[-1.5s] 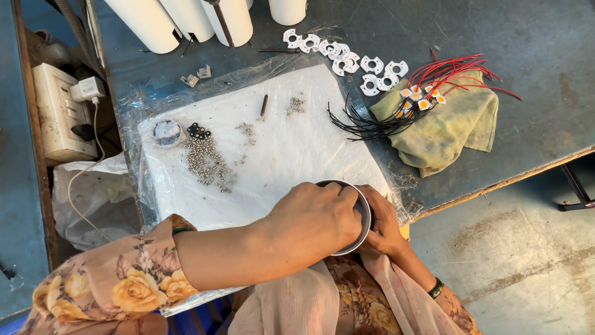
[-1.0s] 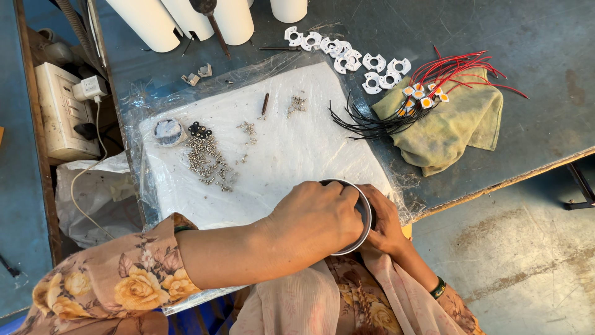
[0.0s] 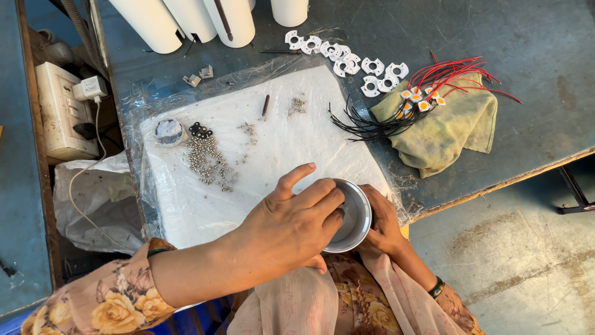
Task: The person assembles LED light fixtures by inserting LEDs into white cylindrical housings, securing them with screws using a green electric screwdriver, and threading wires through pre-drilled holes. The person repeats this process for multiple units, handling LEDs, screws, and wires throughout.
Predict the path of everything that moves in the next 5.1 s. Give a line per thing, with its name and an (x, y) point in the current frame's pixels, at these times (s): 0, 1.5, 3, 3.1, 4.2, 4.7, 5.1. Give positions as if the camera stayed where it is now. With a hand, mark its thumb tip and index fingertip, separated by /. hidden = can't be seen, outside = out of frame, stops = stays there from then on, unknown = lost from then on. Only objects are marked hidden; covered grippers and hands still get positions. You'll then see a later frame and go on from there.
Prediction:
white cylindrical housing with LED: (340, 216) (285, 203) (285, 213) (286, 214) (212, 242) (231, 218) (232, 215)
green electric screwdriver: (221, 13) (221, 13) (221, 13) (221, 13) hidden (249, 199) (288, 177)
left hand: (320, 273)/(326, 219) (170, 153)/(170, 147) (237, 285)/(240, 232) (237, 283)/(237, 233) (172, 279)/(187, 275) (189, 260)/(201, 252) (191, 257)/(200, 249)
right hand: (353, 222)/(352, 188) (301, 219)/(303, 191) stops

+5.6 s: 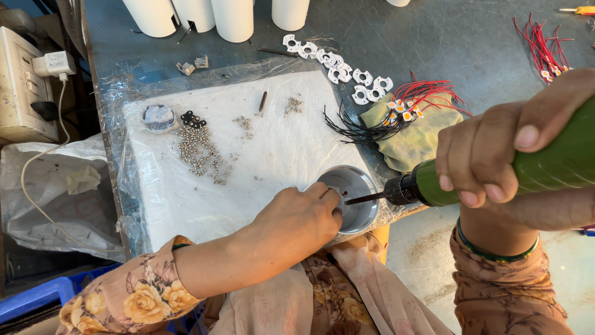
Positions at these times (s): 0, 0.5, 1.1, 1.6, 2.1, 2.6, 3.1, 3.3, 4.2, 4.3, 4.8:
white cylindrical housing with LED: (347, 199) (354, 196) (354, 190) (362, 192) (381, 190) (383, 184) (383, 185) (382, 186) (384, 181) stops
green electric screwdriver: (507, 167) (486, 145) (468, 114) (579, 101) (580, 104) (565, 112) (559, 119) (558, 121) (535, 140) (537, 145) (542, 149)
left hand: (313, 230)/(320, 224) (309, 226)/(317, 218) (319, 217)/(323, 211) (337, 203)/(340, 201) (377, 190)/(402, 170) (382, 200)/(407, 152) (377, 184)/(401, 154) (374, 182)/(398, 155) (271, 130)/(267, 130) (268, 137)/(263, 138) (262, 140)/(261, 141)
right hand: outside/(530, 141) (564, 156)/(504, 133) (561, 116)/(531, 91) outside/(575, 86) outside/(563, 100) outside/(555, 106) outside/(553, 111) outside/(553, 110) (575, 117)/(549, 117) (579, 116)/(550, 120) (585, 136)/(552, 126)

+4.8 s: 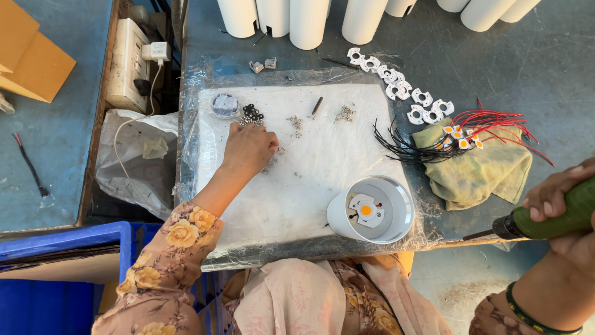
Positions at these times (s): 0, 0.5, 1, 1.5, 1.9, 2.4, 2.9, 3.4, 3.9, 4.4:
white cylindrical housing with LED: (371, 210) (371, 210) (371, 210) (371, 210) (379, 222) (374, 221) (378, 225) (373, 219) stops
green electric screwdriver: (549, 217) (546, 215) (550, 219) (591, 208) outside outside outside outside outside outside
left hand: (272, 148)/(272, 149) (286, 138)/(281, 139) (279, 145)/(277, 145) (301, 148)/(299, 145) (375, 232)/(377, 236) (369, 224)/(373, 230) (391, 261)/(376, 238) (371, 282)/(356, 222) (374, 273)/(355, 221) (373, 271)/(364, 217)
right hand: outside/(569, 195) outside/(569, 192) outside/(571, 191) outside/(574, 199) (584, 221)/(566, 192) outside/(582, 209) outside/(588, 202) (587, 224)/(566, 196) stops

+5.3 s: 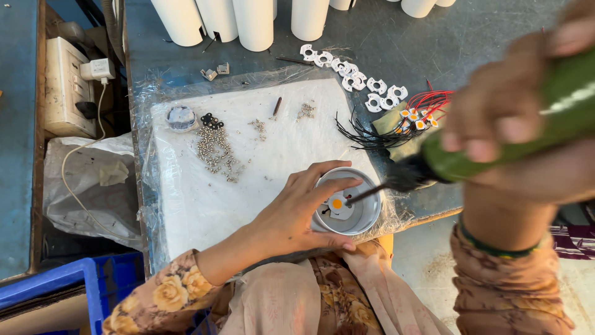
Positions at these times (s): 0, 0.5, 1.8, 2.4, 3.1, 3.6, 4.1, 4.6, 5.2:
white cylindrical housing with LED: (345, 201) (342, 198) (337, 204) (346, 202) (343, 195) (346, 165) (354, 165) (354, 178) (357, 179)
green electric screwdriver: (511, 126) (465, 104) (429, 100) (485, 88) (518, 124) outside outside (520, 32) (528, 104)
left hand: (351, 256)/(357, 178) (344, 245)/(346, 183) (340, 250)/(336, 167) (351, 241)/(342, 165) (352, 236)/(343, 159) (353, 201)/(344, 130) (361, 200)/(353, 132) (358, 217)/(353, 144) (361, 220)/(356, 145)
right hand: outside/(522, 94) (574, 124)/(453, 99) (488, 130)/(400, 100) (329, 170)/(351, 142) (357, 174)/(379, 147) (362, 89)/(377, 67) (361, 90)/(378, 71) (459, 88)/(449, 57) (548, 126)/(530, 90)

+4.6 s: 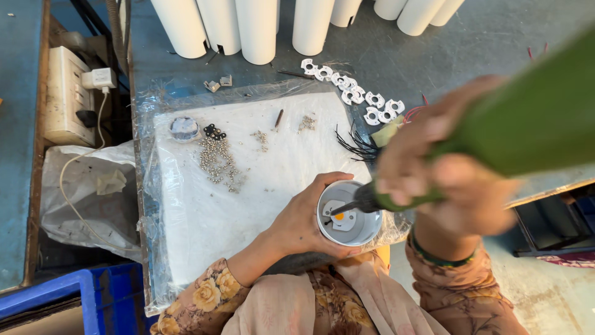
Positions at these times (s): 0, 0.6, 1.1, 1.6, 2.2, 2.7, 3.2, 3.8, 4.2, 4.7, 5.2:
white cylindrical housing with LED: (349, 213) (352, 215) (347, 206) (343, 188) (344, 183) (340, 197) (342, 213) (353, 199) (359, 203) (366, 190) (410, 84)
green electric screwdriver: hidden (506, 178) (462, 136) (415, 76) (421, 88) (473, 102) (418, 36) (367, 3) outside stops
left hand: (353, 253)/(347, 177) (355, 256)/(351, 179) (355, 250)/(350, 175) (352, 237)/(350, 162) (354, 231)/(350, 157) (349, 240)/(345, 165) (347, 251)/(341, 173) (352, 241)/(344, 166) (296, 193)/(294, 161) (294, 183)/(296, 169) (308, 186)/(308, 177)
right hand: (448, 163)/(438, 130) (531, 191)/(513, 151) (516, 183)/(488, 146) (469, 168)/(462, 134) (494, 162)/(480, 129) (534, 127)/(502, 95) (393, 26)/(393, 24) (339, 67)/(344, 29) (383, 198)/(379, 154) (383, 226)/(400, 201) (412, 118)/(439, 110)

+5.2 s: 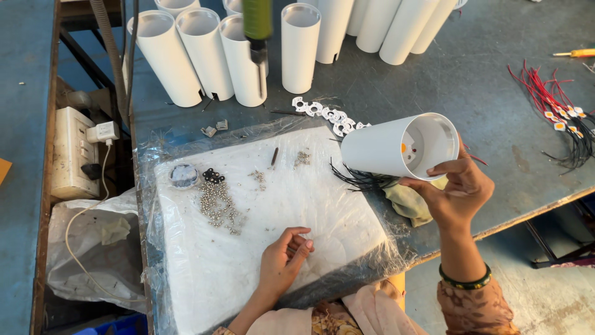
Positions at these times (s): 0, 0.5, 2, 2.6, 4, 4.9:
white cylindrical housing with LED: (400, 148) (364, 64) (292, 6) (310, 8) outside (341, 22)
left hand: (309, 243)/(308, 233) (311, 240)/(308, 234) (304, 214)/(302, 210) (304, 216)/(302, 215) (317, 202)/(311, 198) (305, 248)/(309, 246)
right hand: (406, 179)/(431, 169) (363, 60)/(388, 58) (289, 18)/outside outside outside (402, 261)/(397, 257)

